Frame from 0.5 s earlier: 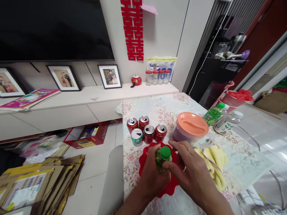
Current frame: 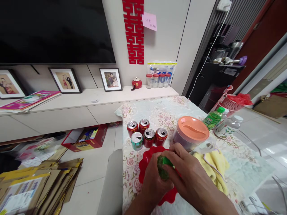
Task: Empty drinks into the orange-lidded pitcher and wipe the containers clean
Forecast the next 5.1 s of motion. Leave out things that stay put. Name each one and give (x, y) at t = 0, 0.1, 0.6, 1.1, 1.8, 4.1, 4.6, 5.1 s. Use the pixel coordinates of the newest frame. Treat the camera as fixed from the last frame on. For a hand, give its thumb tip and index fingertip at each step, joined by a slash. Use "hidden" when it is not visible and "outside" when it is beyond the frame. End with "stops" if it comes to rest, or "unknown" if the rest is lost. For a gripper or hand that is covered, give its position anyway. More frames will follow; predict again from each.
green bottle cap: (167, 160) (166, 160) (185, 152) (186, 170) (187, 184) stops
orange-lidded pitcher: (190, 134) (190, 134) (190, 134) (190, 134) (190, 135) hidden hidden (179, 167)
left hand: (174, 172)/(167, 159) (174, 172)/(166, 160) (171, 174)/(162, 155) (169, 172)/(161, 155) (168, 172)/(158, 155) unknown
right hand: (166, 163)/(164, 169) (167, 166)/(163, 167) (184, 156)/(173, 148) (185, 177)/(182, 181) (214, 141)/(206, 140) unknown

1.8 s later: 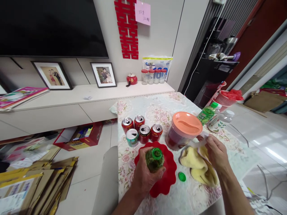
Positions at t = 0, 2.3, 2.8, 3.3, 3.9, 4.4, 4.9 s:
orange-lidded pitcher: (183, 130) hidden hidden (170, 163) (160, 169) (168, 165) (166, 166)

